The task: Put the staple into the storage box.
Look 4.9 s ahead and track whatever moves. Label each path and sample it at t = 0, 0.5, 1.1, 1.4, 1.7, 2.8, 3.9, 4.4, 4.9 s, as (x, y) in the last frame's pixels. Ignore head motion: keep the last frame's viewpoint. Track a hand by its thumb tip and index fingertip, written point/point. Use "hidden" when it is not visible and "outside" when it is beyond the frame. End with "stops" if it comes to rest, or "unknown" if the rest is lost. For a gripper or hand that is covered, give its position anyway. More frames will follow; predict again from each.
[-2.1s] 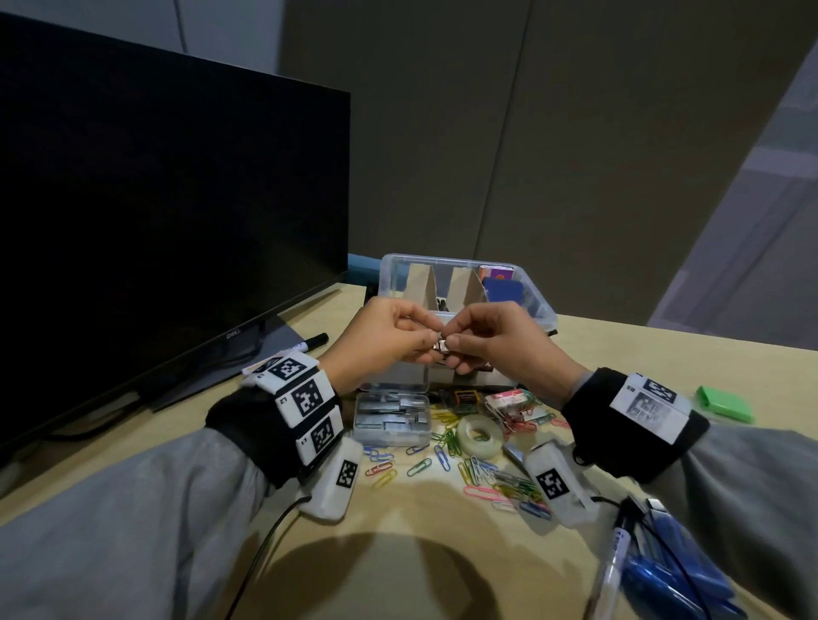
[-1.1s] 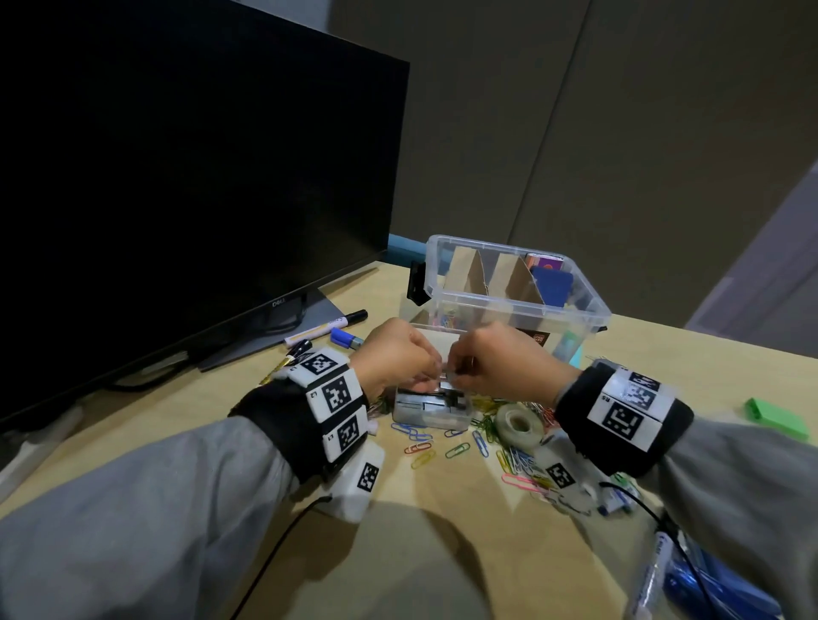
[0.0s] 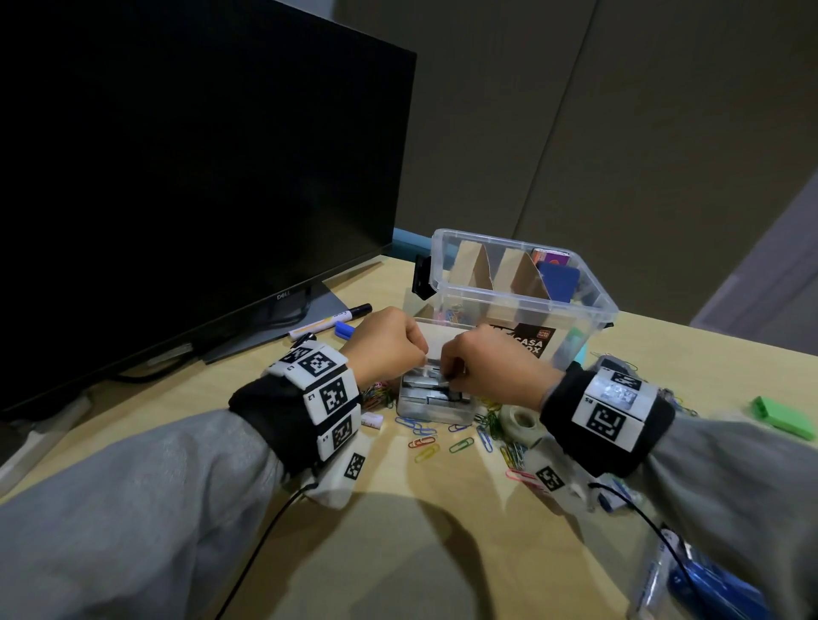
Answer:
silver staple strip: hidden hidden hidden hidden hidden (575, 382) (542, 375) (542, 382) (545, 387)
left hand: (420, 355)/(426, 358) (421, 360)/(426, 359) (432, 347)/(437, 350) (502, 300)/(504, 293) (535, 306)/(524, 273) (561, 343)/(568, 313) (533, 369)/(537, 364) (532, 377)/(538, 370) (533, 382)/(539, 374)
right hand: (452, 382)/(444, 375) (441, 391)/(427, 388) (474, 369)/(463, 366) (570, 357)/(554, 358) (602, 393)/(587, 393) (586, 390)/(589, 387) (566, 405)/(556, 394) (566, 426)/(568, 405) (562, 417)/(568, 407)

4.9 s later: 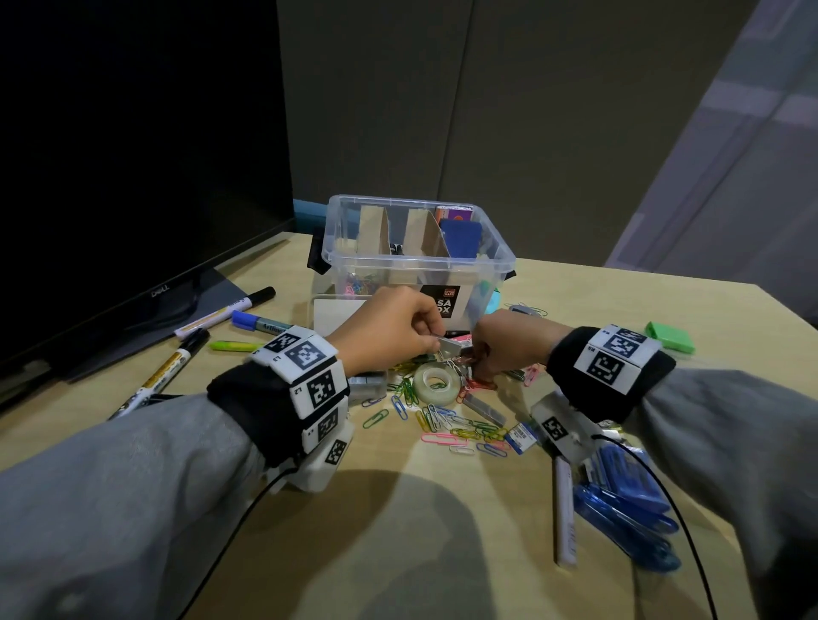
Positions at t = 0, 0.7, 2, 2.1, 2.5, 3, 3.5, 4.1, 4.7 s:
silver staple strip: (450, 346) (449, 346) (448, 348) (448, 350) (445, 335) (436, 350) (425, 313) (397, 297) (386, 303)
thin silver staple strip: hidden hidden hidden hidden (456, 331) (456, 337) (442, 291) (408, 286) (404, 288)
left hand: (438, 343)/(444, 335) (439, 343)/(445, 334) (437, 346)/(441, 341) (436, 345)/(441, 341) (433, 335)/(439, 329) (429, 354)/(428, 346) (418, 315)/(417, 307) (382, 299)/(384, 288) (371, 304)/(371, 296)
right hand: (476, 372)/(482, 361) (480, 374)/(475, 364) (472, 376)/(472, 370) (469, 369)/(470, 366) (458, 339)/(453, 327) (453, 343)/(448, 339) (452, 286)/(443, 304) (420, 284)/(397, 292) (419, 281)/(403, 285)

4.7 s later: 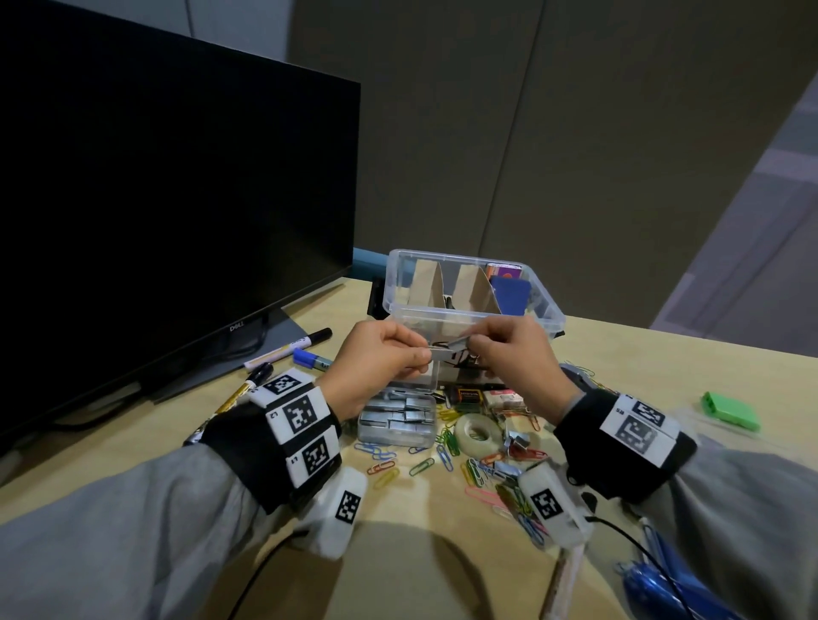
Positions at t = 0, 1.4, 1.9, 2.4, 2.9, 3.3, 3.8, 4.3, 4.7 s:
silver staple strip: (441, 354) (381, 388) (384, 400) (384, 404) (375, 404) (377, 406) (396, 401) hidden hidden
thin silver staple strip: (458, 341) (392, 390) (390, 400) (389, 405) hidden hidden hidden hidden hidden
left hand: (427, 354)/(427, 346) (371, 376)/(373, 368) (348, 442)/(373, 409) (349, 434)/(378, 416) (353, 443)/(366, 417) (359, 451)/(375, 413) (379, 440)/(381, 406) (488, 328)/(490, 301) (480, 369)/(484, 292)
right hand: (472, 336)/(457, 338) (398, 392)/(392, 393) (400, 393)/(396, 401) (403, 401)/(402, 411) (386, 411)/(382, 414) (392, 402)/(383, 411) (411, 387)/(398, 390) (546, 390)/(539, 398) (518, 442)/(522, 432)

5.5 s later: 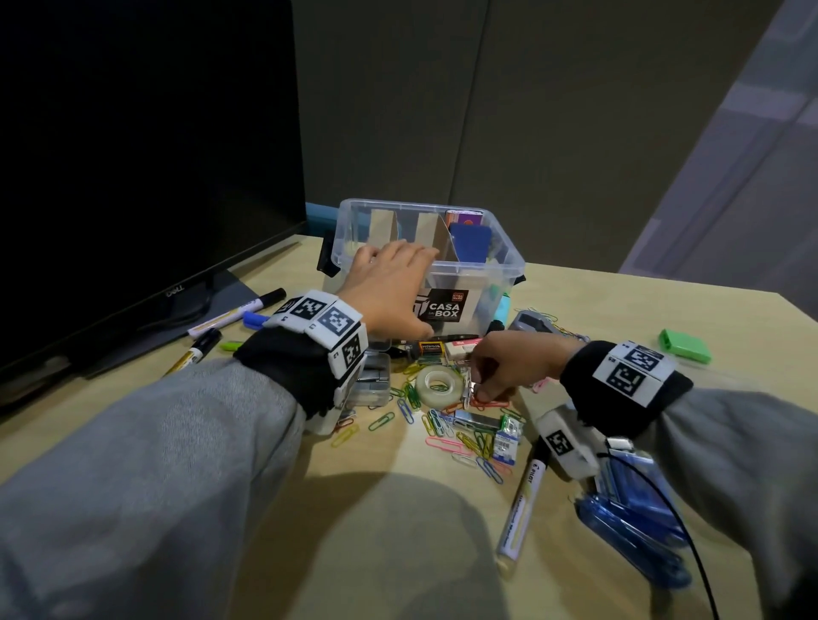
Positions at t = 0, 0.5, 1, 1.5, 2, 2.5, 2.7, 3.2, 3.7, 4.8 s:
small shiny staple piece: (473, 387) (462, 327) (445, 273) (435, 276) (443, 269) (456, 263) (451, 273) (447, 295) (451, 311) (443, 336)
left hand: (437, 325)/(437, 241) (448, 304)/(460, 286) (444, 274)/(437, 272) (448, 263)/(450, 290) (441, 269)/(453, 272) (441, 265)/(454, 262) (441, 268)/(449, 266) (444, 281)/(453, 282) (445, 313)/(447, 307) (433, 336)/(440, 329)
right hand: (480, 395)/(481, 385) (467, 330)/(458, 331) (451, 286)/(446, 276) (437, 294)/(440, 285) (454, 277)/(448, 268) (469, 267)/(463, 256) (460, 283)/(457, 263) (459, 300)/(454, 288) (469, 312)/(468, 311) (475, 331)/(463, 326)

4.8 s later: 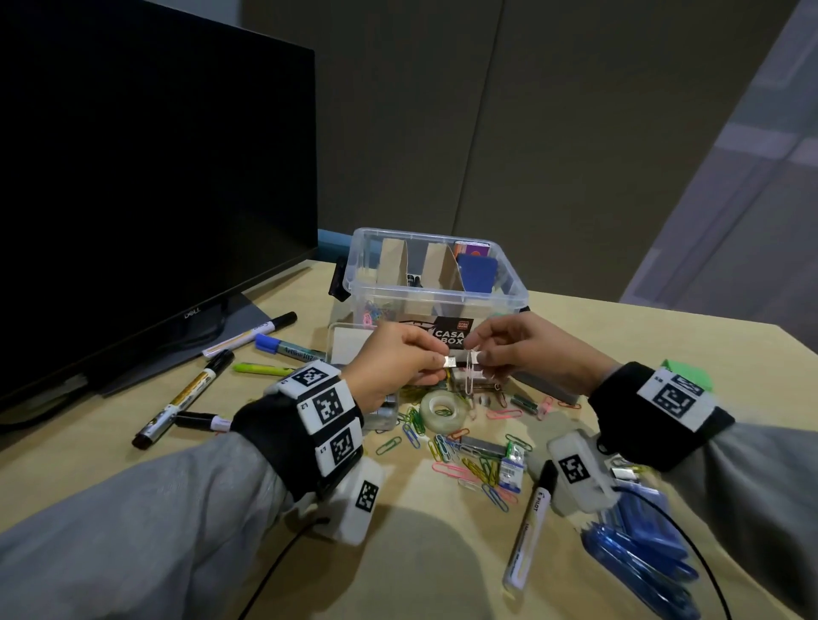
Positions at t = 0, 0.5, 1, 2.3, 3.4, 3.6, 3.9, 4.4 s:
small shiny staple piece: (450, 362) (450, 360) (456, 358) (356, 364) (373, 389) (371, 389) (355, 387) hidden
small silver staple piece: (476, 357) (489, 355) (471, 353) (360, 363) (406, 379) (396, 380) (374, 391) (363, 401)
left hand: (440, 362)/(447, 355) (441, 361)/(448, 354) (446, 361)/(451, 351) (354, 357)/(361, 351) (364, 381)/(376, 383) (360, 380)/(375, 382) (336, 374)/(352, 377) (340, 389)/(355, 389)
right hand: (481, 357)/(469, 352) (486, 354)/(483, 352) (481, 354)/(475, 347) (353, 362)/(350, 350) (407, 377)/(414, 381) (400, 381)/(401, 384) (375, 392)/(376, 394) (380, 394)/(359, 403)

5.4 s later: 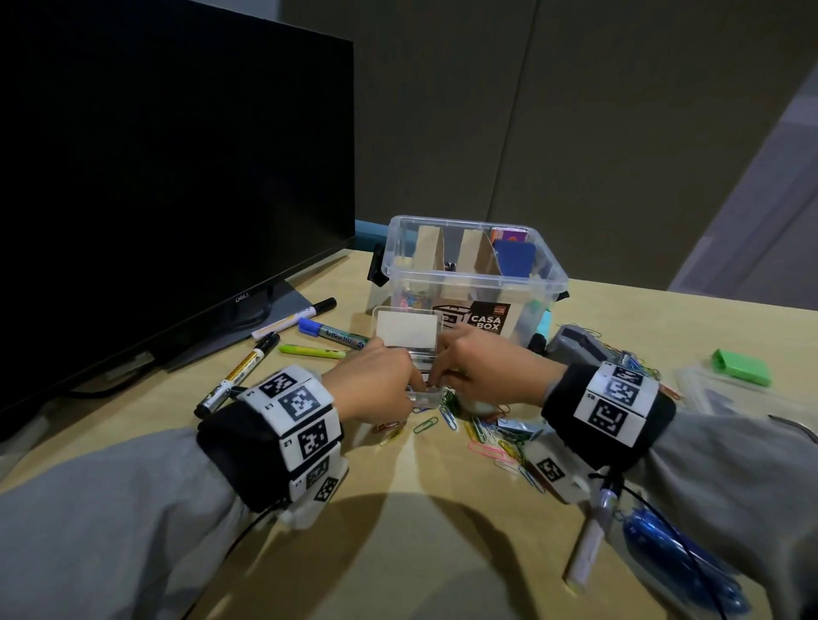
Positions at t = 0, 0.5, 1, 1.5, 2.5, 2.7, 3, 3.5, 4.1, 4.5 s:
long silver staple strip: (516, 426) (516, 426) (516, 426) (515, 424) (384, 346) (378, 349) (385, 353) (384, 354) (391, 354) (391, 354)
left hand: (409, 398)/(433, 388) (411, 387)/(421, 385) (453, 344)/(453, 345) (451, 338)/(454, 345) (365, 362)/(377, 351) (368, 367)/(379, 352) (377, 364)/(390, 359) (367, 363)/(373, 371) (375, 368)/(378, 368) (403, 339)/(408, 334)
right hand: (439, 378)/(426, 386) (458, 382)/(427, 383) (524, 422)/(526, 412) (516, 428)/(514, 410) (412, 350)/(406, 351) (402, 350)/(397, 354) (410, 347)/(405, 357) (402, 367)/(403, 360) (395, 352)/(402, 349) (457, 336)/(457, 341)

